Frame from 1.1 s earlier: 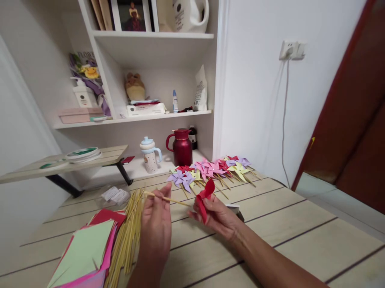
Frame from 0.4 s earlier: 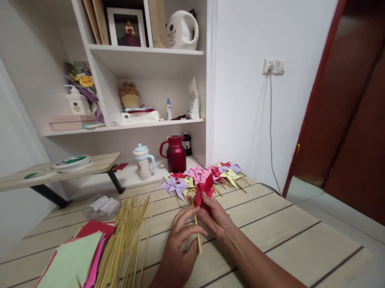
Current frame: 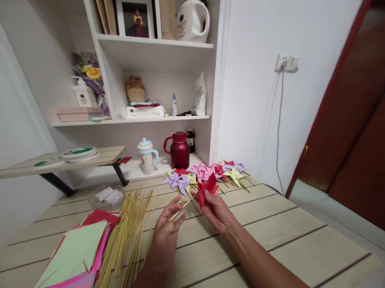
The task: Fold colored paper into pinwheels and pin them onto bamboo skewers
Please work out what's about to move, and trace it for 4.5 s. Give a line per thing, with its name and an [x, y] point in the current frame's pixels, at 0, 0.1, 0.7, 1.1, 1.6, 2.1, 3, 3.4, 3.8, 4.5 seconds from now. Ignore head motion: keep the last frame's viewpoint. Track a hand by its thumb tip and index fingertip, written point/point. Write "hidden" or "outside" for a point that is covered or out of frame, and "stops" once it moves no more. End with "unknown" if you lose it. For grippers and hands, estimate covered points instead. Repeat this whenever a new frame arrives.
red paper pinwheel: [206, 189] [210, 185] [195, 199] [198, 196] [200, 194] [203, 197] [193, 222] [194, 221] [197, 218] [199, 220]
bamboo skewer: [183, 207] [191, 208] [194, 230] [194, 232] [193, 237] [170, 209] [174, 210] [172, 208] [177, 209] [183, 210]
left hand: [182, 221]/[182, 211] [189, 227]/[191, 207] [189, 209]/[193, 205] [185, 209]/[195, 216] [196, 219]/[196, 224] [175, 205]/[178, 202] [179, 206]/[183, 207] [173, 210]/[175, 205] [177, 211]/[181, 209] [183, 211]/[188, 221]
right hand: [204, 190]/[201, 185] [209, 187]/[206, 182] [193, 201]/[191, 195] [194, 196]/[194, 194] [198, 196]/[197, 192] [200, 199]/[203, 197] [197, 214]/[192, 218] [197, 213]/[193, 215] [198, 210]/[196, 212] [201, 209]/[197, 213]

